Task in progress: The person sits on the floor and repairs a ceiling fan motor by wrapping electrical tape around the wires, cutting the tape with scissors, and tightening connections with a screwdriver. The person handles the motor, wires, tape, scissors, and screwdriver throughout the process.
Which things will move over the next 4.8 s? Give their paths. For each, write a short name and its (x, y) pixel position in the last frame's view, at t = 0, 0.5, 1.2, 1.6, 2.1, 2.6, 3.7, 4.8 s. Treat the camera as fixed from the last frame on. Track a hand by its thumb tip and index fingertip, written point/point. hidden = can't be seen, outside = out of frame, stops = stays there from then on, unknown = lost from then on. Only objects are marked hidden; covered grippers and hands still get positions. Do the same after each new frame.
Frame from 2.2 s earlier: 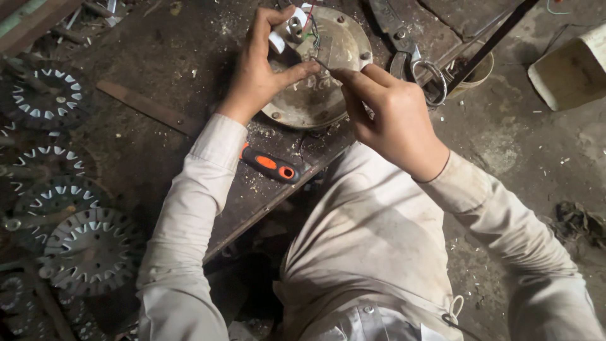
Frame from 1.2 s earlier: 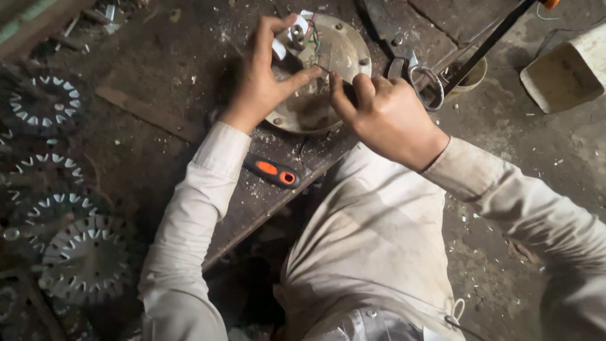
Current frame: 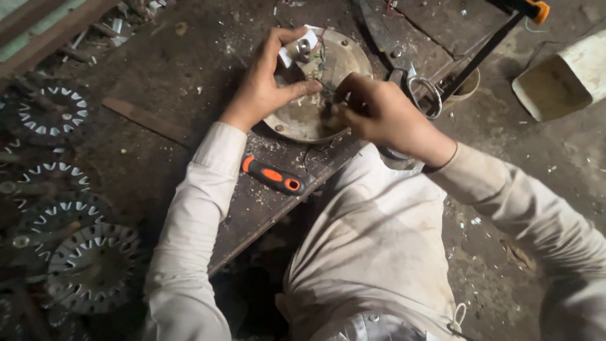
blue-handled screwdriver: (347, 99) (347, 75) (325, 83) (358, 62) (347, 61) (347, 61) (360, 66) (342, 63)
left hand: (319, 90)/(298, 36) (312, 90)/(310, 31) (308, 90)/(313, 29) (315, 88)/(314, 29) (315, 88)/(313, 28) (317, 88)/(312, 28) (315, 77)/(306, 22) (308, 74)/(303, 74)
right hand: (337, 110)/(333, 100) (344, 87)/(347, 71) (334, 81)/(332, 59) (336, 79)/(337, 78) (324, 73)/(327, 74) (325, 68)/(323, 63) (347, 79)/(348, 85) (317, 74)/(318, 64)

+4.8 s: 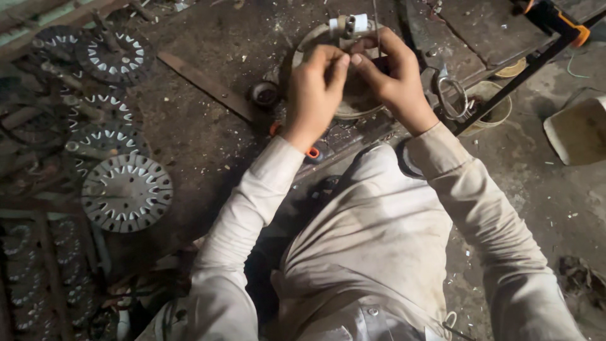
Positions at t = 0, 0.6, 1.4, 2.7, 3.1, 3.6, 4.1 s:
left hand: (346, 57)/(341, 57) (339, 72)/(339, 57) (333, 51)/(327, 64) (343, 62)/(335, 40) (343, 62)/(336, 40) (344, 63)/(337, 42) (346, 61)/(337, 48)
right hand: (354, 58)/(358, 50) (351, 65)/(354, 58) (349, 67)/(353, 56) (363, 57)/(373, 47) (359, 54)/(371, 48) (360, 64)/(365, 48) (366, 60)/(372, 35)

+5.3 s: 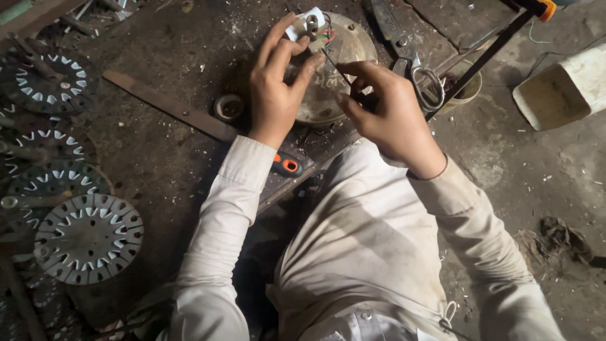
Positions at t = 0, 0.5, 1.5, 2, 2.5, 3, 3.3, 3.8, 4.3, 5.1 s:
blue-handled screwdriver: (352, 86) (362, 89) (371, 77) (363, 85) (367, 79) (367, 82) (366, 84) (369, 82) (354, 78) (350, 70)
left hand: (321, 57)/(302, 49) (321, 56)/(305, 48) (323, 56)/(306, 51) (322, 54)/(305, 49) (323, 56)/(307, 51) (322, 57)/(307, 50) (322, 56)/(308, 51) (323, 57)/(309, 48) (322, 58)/(308, 42) (327, 61)/(304, 25)
right hand: (344, 95)/(339, 67) (354, 91)/(353, 67) (375, 76)/(398, 64) (371, 82)/(389, 72) (375, 85)/(390, 73) (375, 83)/(385, 78) (364, 91)/(386, 78) (364, 90)/(377, 83) (356, 80)/(355, 75) (362, 89)/(345, 59)

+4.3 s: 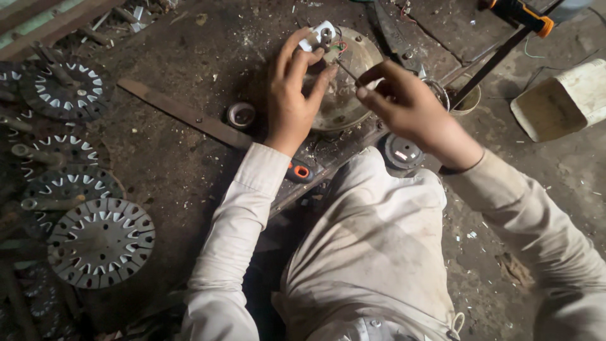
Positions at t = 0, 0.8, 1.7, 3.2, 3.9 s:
blue-handled screwdriver: (364, 88) (359, 80) (354, 79) (355, 76) (368, 79)
left hand: (331, 69)/(318, 54) (335, 72)/(315, 38) (330, 71)/(311, 41) (328, 72)/(315, 37) (329, 71)/(308, 43)
right hand: (365, 90)/(364, 85) (371, 98)/(354, 70) (368, 97)/(352, 77) (356, 88)/(349, 68) (383, 105)/(370, 73)

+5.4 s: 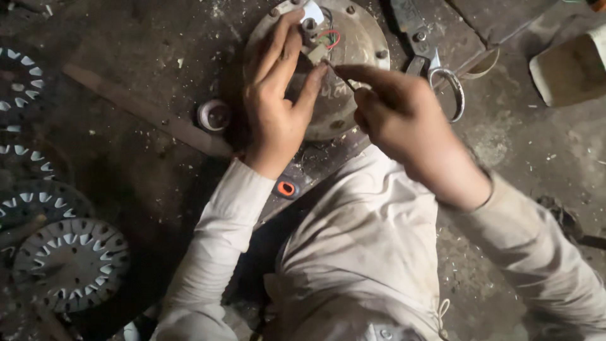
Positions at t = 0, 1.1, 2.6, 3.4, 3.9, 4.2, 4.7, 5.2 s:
blue-handled screwdriver: (354, 90) (369, 36) (335, 80) (348, 145) (355, 100) (352, 97) (367, 95) (359, 79)
left hand: (320, 65)/(299, 27) (316, 63)/(305, 19) (288, 76)/(282, 44) (299, 79)/(279, 56) (318, 62)/(296, 49) (321, 58)/(297, 46) stops
right hand: (361, 98)/(340, 67) (355, 48)/(362, 35) (328, 86)/(331, 69) (329, 134)/(342, 94) (363, 111)/(356, 87) (360, 101)/(346, 77) (368, 78)/(350, 69) (357, 80)/(349, 72)

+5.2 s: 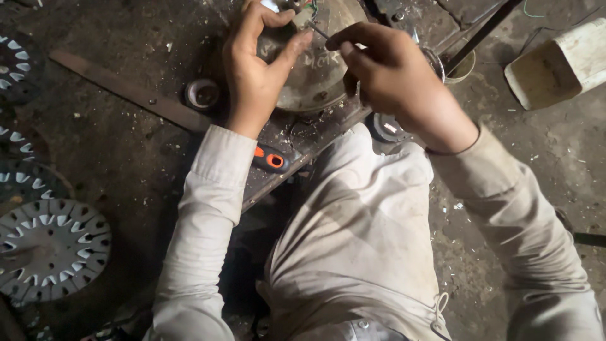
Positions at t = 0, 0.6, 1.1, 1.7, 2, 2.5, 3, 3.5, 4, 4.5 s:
round ceiling fan motor with white capacitor: (303, 43) (303, 45) (303, 48) (304, 48) (300, 48) (303, 50) (300, 56) stops
blue-handled screwdriver: (343, 50) (338, 43) (335, 54) (346, 76) (337, 54) (319, 47) (341, 75) (349, 83) (341, 63) (331, 41)
left hand: (308, 34)/(283, 25) (306, 35)/(284, 26) (307, 35)/(286, 24) (305, 36)/(282, 26) (301, 36)/(279, 26) (304, 37)/(282, 24) (296, 44)/(278, 22) (297, 43)/(280, 30) (294, 39)/(277, 27) (299, 38)/(277, 13)
right hand: (341, 51)/(333, 45) (345, 53)/(355, 57) (335, 58)/(343, 61) (329, 51)/(343, 71) (328, 54)/(342, 54) (329, 51)/(325, 51) (346, 83)/(331, 51) (354, 65)/(325, 50) (350, 87)/(328, 45) (355, 63)/(349, 56)

